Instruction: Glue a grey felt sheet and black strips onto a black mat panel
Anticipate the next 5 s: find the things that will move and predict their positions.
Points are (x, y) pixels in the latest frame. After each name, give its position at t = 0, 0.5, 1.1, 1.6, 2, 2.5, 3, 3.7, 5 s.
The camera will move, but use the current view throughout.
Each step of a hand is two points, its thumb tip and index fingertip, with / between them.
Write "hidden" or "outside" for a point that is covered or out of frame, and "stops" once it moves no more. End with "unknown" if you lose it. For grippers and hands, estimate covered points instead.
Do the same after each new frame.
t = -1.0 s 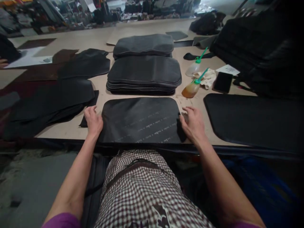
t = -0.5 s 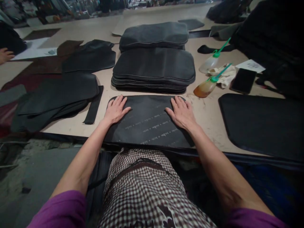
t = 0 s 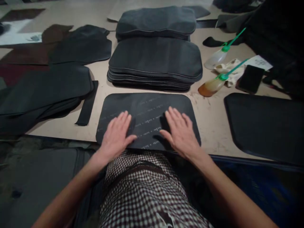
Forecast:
black panel with printed lining: (148, 122) (150, 124) (148, 127) (148, 125) (142, 122) (148, 123) (151, 60) (155, 58) (155, 58)
plain black mat panel: (47, 87) (47, 87) (47, 87) (47, 87) (47, 87) (47, 87) (47, 87) (36, 88) (166, 146)
left hand: (133, 135)/(128, 115) (104, 158)/(103, 142) (109, 105)/(105, 92) (116, 106)/(111, 99) (103, 112)/(102, 112) (92, 108)/(92, 102) (99, 44)/(95, 45) (83, 91)/(78, 89) (104, 133)/(98, 130)
right hand: (162, 129)/(168, 112) (181, 141)/(183, 123) (180, 105)/(185, 97) (178, 105)/(183, 97) (195, 107)/(192, 111) (238, 114)/(227, 96) (211, 36)/(213, 31) (185, 115)/(182, 111) unknown

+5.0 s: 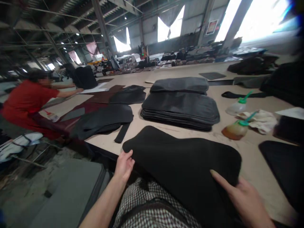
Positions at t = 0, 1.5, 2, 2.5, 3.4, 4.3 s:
plain black mat panel: (183, 168) (163, 145) (162, 150) (160, 144) (158, 144) (163, 145)
amber glue bottle with green nozzle: (235, 130) hidden (162, 139) (140, 141) (159, 122) (249, 150)
left hand: (133, 149)/(129, 146) (165, 154)/(165, 140) (168, 159)/(165, 145) (163, 155)/(166, 144) (167, 155)/(165, 143) (167, 156)/(166, 144)

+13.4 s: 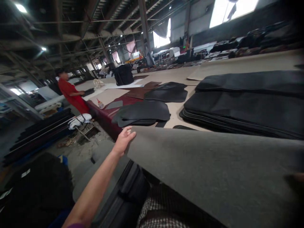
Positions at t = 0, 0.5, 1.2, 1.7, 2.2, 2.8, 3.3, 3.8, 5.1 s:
grey felt sheet: (214, 171) (220, 151) (220, 158) (227, 166) (226, 165) (223, 163) (223, 163) (227, 167) (233, 169)
left hand: (137, 133)/(134, 129) (169, 131)/(166, 122) (176, 142)/(173, 136) (180, 151)/(178, 144) (178, 149)/(176, 142) (179, 150)/(179, 145) (179, 149)/(177, 143) (172, 143)/(173, 138) (188, 147)/(185, 135)

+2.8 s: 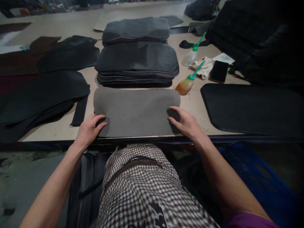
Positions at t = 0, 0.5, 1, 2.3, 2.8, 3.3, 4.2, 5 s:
grey felt sheet: (137, 113) (137, 113) (140, 114) (142, 114) (136, 115) (136, 115) (136, 120) (135, 120)
left hand: (106, 123)/(106, 117) (106, 121)/(104, 116) (98, 120)/(97, 113) (112, 115)/(105, 104) (114, 108)/(108, 99) (120, 109)/(114, 99) (120, 114)/(114, 103) (121, 114)/(115, 104)
right hand: (170, 118)/(168, 108) (169, 116)/(170, 107) (169, 117)/(169, 108) (170, 116)/(169, 108) (171, 116)/(169, 108) (175, 108)/(176, 101) (180, 103)/(180, 102) (172, 96)/(172, 93)

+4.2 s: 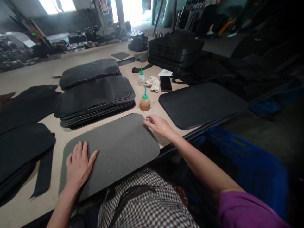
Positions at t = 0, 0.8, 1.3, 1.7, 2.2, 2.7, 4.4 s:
grey felt sheet: (112, 153) (112, 153) (115, 151) (117, 151) (116, 152) (121, 151) (120, 148)
left hand: (94, 153)/(85, 143) (95, 153)/(86, 143) (94, 151)/(87, 143) (99, 128)/(98, 128) (96, 127)/(95, 123) (111, 141)/(104, 129) (96, 146)/(92, 135)
right hand: (145, 122)/(145, 119) (138, 116)/(137, 113) (132, 123)/(129, 121) (129, 128)/(127, 124) stops

